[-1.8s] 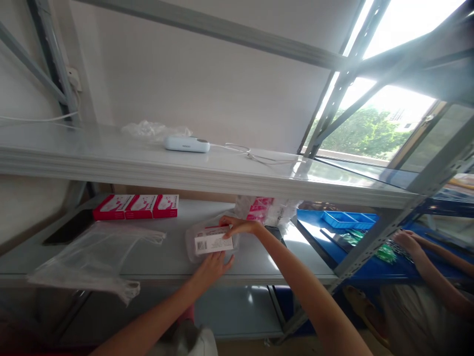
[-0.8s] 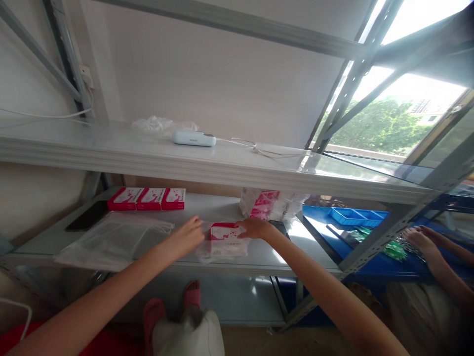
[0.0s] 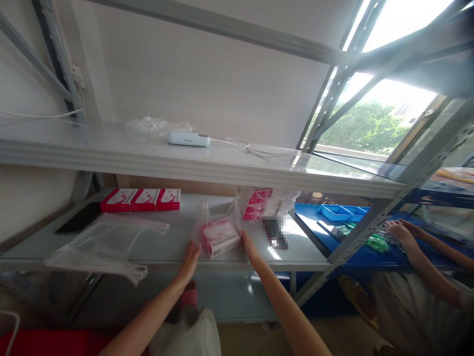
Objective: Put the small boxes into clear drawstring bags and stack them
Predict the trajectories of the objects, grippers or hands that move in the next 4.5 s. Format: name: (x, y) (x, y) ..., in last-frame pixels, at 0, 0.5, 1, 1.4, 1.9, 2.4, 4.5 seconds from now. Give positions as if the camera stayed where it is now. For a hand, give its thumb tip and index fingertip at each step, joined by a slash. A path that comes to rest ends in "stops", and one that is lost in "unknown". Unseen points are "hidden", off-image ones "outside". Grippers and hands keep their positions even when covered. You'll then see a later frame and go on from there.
left hand: (199, 243)/(199, 240) (213, 239)/(209, 233) (202, 239)/(198, 234) (192, 215)/(184, 206) (191, 231)/(194, 230) (212, 235)/(208, 229) (222, 222)/(217, 202)

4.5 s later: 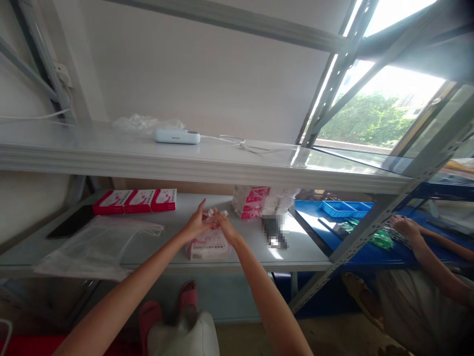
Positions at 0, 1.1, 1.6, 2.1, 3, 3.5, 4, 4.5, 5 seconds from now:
small pink and white box: (210, 243) (207, 242) (207, 242) (206, 244) (224, 214) (227, 209) (226, 208) (226, 210) (225, 212)
clear plastic bag: (210, 237) (206, 237) (207, 237) (206, 242) (223, 212) (226, 207) (226, 206) (225, 209) (223, 210)
left hand: (216, 223)/(212, 202) (212, 217)/(213, 218) (203, 215)/(204, 214) (196, 221)/(197, 219) (222, 225)/(216, 222) (222, 219)/(220, 218) (225, 218)/(220, 211) (184, 251)/(193, 239) (114, 256)/(110, 259)
right hand: (214, 210)/(208, 219) (214, 217)/(215, 221) (217, 227)/(218, 231) (209, 263)/(207, 263) (237, 218)/(239, 215) (237, 218)/(241, 214) (235, 220)/(241, 214) (238, 224)/(241, 217) (236, 231)/(232, 226)

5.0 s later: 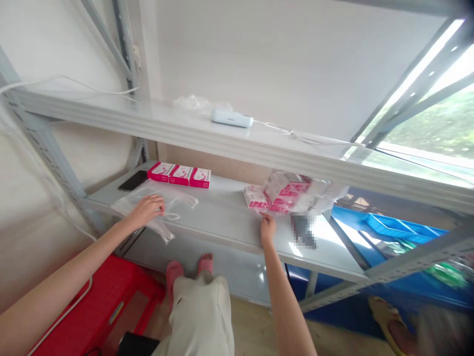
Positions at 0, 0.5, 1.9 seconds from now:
clear plastic bag: (154, 205) (152, 200) (229, 223)
left hand: (165, 212)/(162, 214) (157, 175)/(155, 177) (212, 233)/(218, 234)
right hand: (265, 219)/(261, 214) (257, 228)/(250, 223) (237, 229)/(245, 225)

